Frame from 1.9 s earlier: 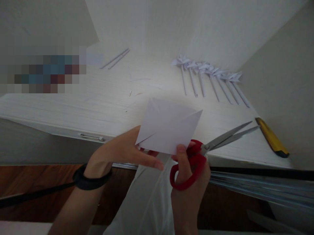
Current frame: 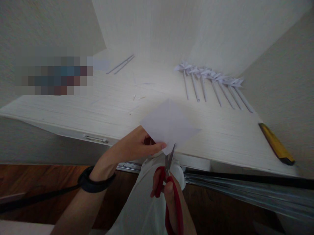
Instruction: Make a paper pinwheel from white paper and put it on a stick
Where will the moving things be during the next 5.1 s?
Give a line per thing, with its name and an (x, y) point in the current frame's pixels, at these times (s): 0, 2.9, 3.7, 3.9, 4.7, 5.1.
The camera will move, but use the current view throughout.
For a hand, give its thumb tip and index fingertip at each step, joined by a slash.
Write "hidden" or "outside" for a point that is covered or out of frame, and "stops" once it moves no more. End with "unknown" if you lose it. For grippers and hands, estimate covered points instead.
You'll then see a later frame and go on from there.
left hand: (164, 145)/(161, 145) (163, 146)/(155, 148) (164, 145)/(156, 148) (164, 146)/(156, 149) (166, 144)/(155, 153) (164, 143)/(153, 152)

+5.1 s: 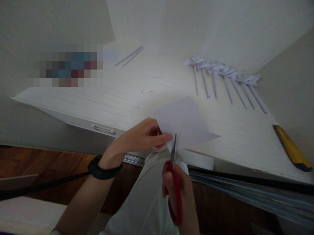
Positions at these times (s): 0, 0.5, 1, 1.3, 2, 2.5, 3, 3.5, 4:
left hand: (173, 138)/(161, 147) (173, 140)/(163, 146) (172, 141)/(167, 145) (171, 141)/(167, 142) (172, 139)/(165, 142) (171, 139)/(164, 142) (171, 138)/(162, 143) (171, 140)/(164, 146) (171, 140)/(160, 147)
right hand: (163, 170)/(164, 184) (158, 167)/(156, 161) (156, 166)/(155, 156) (156, 165)/(155, 156) (155, 164)/(155, 154) (169, 164)/(159, 176) (170, 166)/(162, 179) (157, 162)/(157, 153) (157, 162)/(157, 153)

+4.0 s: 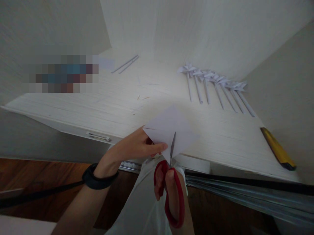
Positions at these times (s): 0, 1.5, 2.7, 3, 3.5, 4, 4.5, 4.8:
white paper square with diagonal slits: (172, 132) (172, 133) (171, 133) (170, 133) (170, 131) (168, 126) (168, 123) (167, 120)
red-handled scissors: (170, 166) (170, 165) (169, 165) (170, 164) (173, 180) (220, 167) (202, 124) (198, 122)
left hand: (167, 145)/(157, 152) (166, 144)/(159, 151) (165, 145)/(158, 152) (165, 144)/(159, 152) (165, 141)/(157, 146) (165, 134)/(157, 141) (167, 128)/(161, 130) (165, 125)/(160, 129)
right hand: (154, 168)/(153, 158) (154, 167)/(153, 158) (162, 165)/(158, 177) (163, 164)/(159, 178) (168, 191)/(162, 200) (206, 169)/(207, 166) (202, 133)/(206, 125) (199, 129)/(201, 121)

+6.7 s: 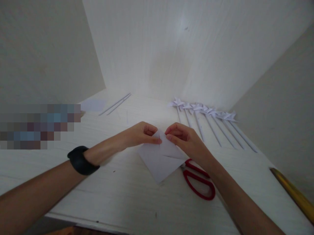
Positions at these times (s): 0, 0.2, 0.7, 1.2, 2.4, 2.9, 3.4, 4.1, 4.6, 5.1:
left hand: (163, 143)/(164, 143) (162, 145)/(162, 145) (165, 137)/(163, 139) (164, 139)/(163, 138) (167, 140)/(164, 141) (165, 137)/(162, 138) (166, 140)/(164, 141) (167, 139)/(166, 130) (167, 140)/(166, 133) (167, 141)/(166, 133)

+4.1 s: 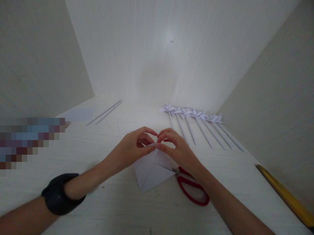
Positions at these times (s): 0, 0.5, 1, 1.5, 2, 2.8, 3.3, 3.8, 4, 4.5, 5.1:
white paper square with diagonal slits: (151, 164) (152, 166) (151, 165) (151, 163) (158, 163) (156, 169) (158, 169) (157, 168) (155, 169) (151, 172) (150, 171)
left hand: (159, 147)/(158, 138) (160, 148)/(158, 141) (159, 150)/(158, 141) (157, 146)/(155, 140) (158, 145)/(154, 146) (159, 145)/(156, 149) (159, 145)/(158, 149) (160, 146)/(157, 147) (160, 146)/(156, 147) (159, 149)/(157, 152) (159, 147)/(156, 149)
right hand: (155, 145)/(157, 146) (156, 144)/(159, 146) (156, 143)/(158, 145) (156, 144)/(157, 144) (157, 143)/(159, 145) (158, 144)/(159, 145) (161, 144)/(157, 145) (162, 142)/(157, 143) (161, 141)/(160, 142) (158, 146)/(160, 147) (158, 145)/(160, 147)

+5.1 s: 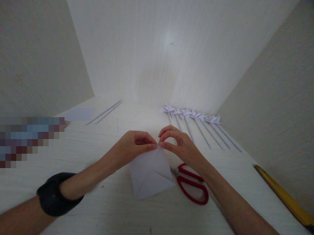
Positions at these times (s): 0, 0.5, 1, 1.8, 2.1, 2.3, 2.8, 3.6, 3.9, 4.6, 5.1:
white paper square with diagonal slits: (150, 170) (147, 173) (149, 171) (152, 183) (152, 181) (153, 175) (149, 171) (148, 173) stops
left hand: (159, 146)/(156, 148) (158, 149)/(157, 151) (159, 148)/(157, 148) (160, 153)/(159, 154) (160, 153)/(159, 153) (160, 149)/(159, 149) (160, 148)/(156, 146) (161, 151)/(158, 149) (161, 150)/(157, 149) (160, 150)/(154, 150) (158, 150)/(154, 150)
right hand: (158, 144)/(160, 145) (158, 147)/(161, 149) (158, 145)/(160, 147) (160, 152)/(161, 153) (159, 152)/(159, 151) (161, 146)/(160, 147) (158, 147)/(157, 150) (158, 150)/(159, 151) (158, 149)/(160, 150) (157, 147)/(158, 150) (157, 147)/(157, 151)

